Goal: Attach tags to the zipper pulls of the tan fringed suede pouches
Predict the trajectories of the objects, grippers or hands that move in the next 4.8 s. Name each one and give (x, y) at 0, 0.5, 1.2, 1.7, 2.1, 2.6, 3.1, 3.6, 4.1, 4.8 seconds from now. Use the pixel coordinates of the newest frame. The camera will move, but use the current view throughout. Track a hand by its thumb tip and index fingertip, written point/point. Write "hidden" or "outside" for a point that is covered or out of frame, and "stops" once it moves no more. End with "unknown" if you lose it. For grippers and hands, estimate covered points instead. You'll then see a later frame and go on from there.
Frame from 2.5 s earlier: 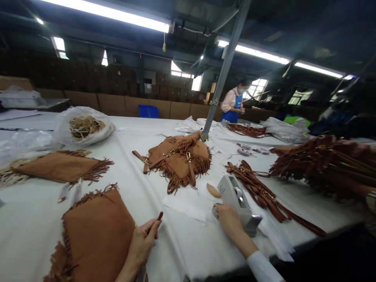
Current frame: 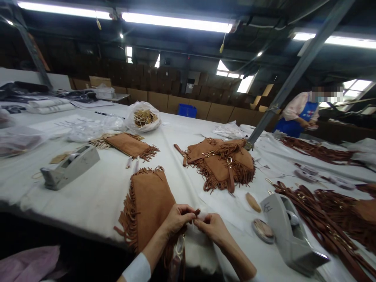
white tissue paper strip: (194, 223) (199, 215) (199, 212) (199, 210) (197, 208) (197, 214) (191, 209) (197, 214) (192, 211) (192, 213)
left hand: (197, 215)/(196, 216) (194, 209)/(195, 213) (197, 215)/(199, 218) (193, 218)/(194, 204) (185, 228)/(190, 223) (183, 225)/(185, 223) (183, 217)/(185, 221) (182, 218)/(184, 221) (184, 218)/(185, 221) (181, 220)/(183, 223)
right hand: (194, 220)/(199, 229) (200, 213)/(202, 223) (203, 207)/(200, 215) (196, 210)/(199, 222) (195, 208)/(200, 222) (186, 219)/(190, 235) (187, 222)/(187, 227) (195, 211)/(195, 217) (189, 219)/(189, 219) (187, 223)/(185, 225)

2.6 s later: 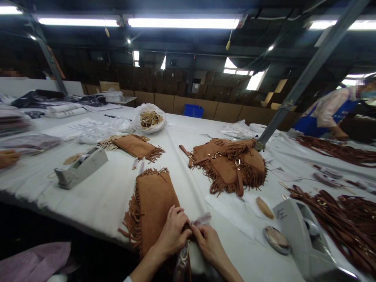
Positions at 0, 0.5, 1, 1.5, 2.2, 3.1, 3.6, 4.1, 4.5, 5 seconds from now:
white tissue paper strip: (203, 219) (196, 213) (203, 218) (197, 215) (197, 217) (199, 231) (179, 255) (172, 254) (153, 257) (148, 252)
left hand: (188, 230)/(190, 227) (188, 221)/(190, 226) (186, 221)/(189, 225) (189, 222)/(191, 225) (186, 224)/(188, 227) (181, 224)/(182, 227) (186, 244)/(180, 252) (184, 239)/(179, 250) (166, 237)/(160, 244) (161, 227)/(157, 226)
right hand: (191, 224)/(195, 240) (192, 227)/(193, 232) (201, 215)/(201, 221) (194, 223)/(194, 224) (192, 227)/(190, 230) (197, 229)/(193, 229) (183, 267)/(175, 254) (184, 242)/(178, 234) (166, 247)/(161, 239) (162, 243)/(161, 245)

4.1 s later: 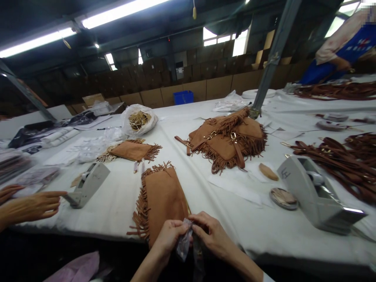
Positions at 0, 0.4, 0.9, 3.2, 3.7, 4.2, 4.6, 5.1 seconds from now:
white tissue paper strip: (184, 239) (168, 246) (163, 243) hidden hidden hidden (180, 244) (183, 244)
piece of clear tape: hidden hidden hidden (350, 210) outside (363, 253) (200, 244) (185, 241)
left hand: (192, 223)/(191, 233) (177, 225)/(173, 233) (169, 218)/(167, 218) unknown
right hand: (194, 225)/(187, 220) (178, 234)/(173, 229) (174, 232)/(174, 233) (357, 205)/(345, 211) (374, 212)/(369, 216) (354, 249)/(356, 258) (198, 240)/(202, 253) (184, 237)/(193, 253)

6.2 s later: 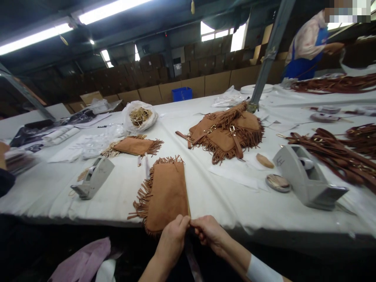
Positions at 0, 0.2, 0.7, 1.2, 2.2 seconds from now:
tan fringed suede pouch: (167, 194) (167, 193) (172, 190) stops
white tissue paper strip: (189, 226) (189, 223) (191, 216) (190, 212) (196, 204)
left hand: (186, 224)/(192, 220) (189, 215)/(189, 221) (193, 209)/(188, 217) (192, 209)/(186, 214) (190, 191)/(189, 196)
right hand: (189, 220)/(194, 229) (188, 217)/(193, 225) (193, 211)/(197, 210) (192, 213)/(191, 218) (193, 208)/(191, 206)

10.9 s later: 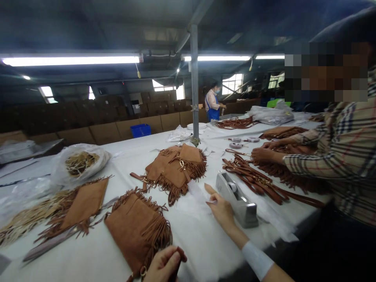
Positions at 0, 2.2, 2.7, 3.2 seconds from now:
white tissue paper strip: (199, 194) (188, 251) (269, 169) (190, 183)
right hand: (209, 202)/(210, 202) (200, 256)/(199, 264) (241, 169)/(247, 175) (185, 194)/(189, 201)

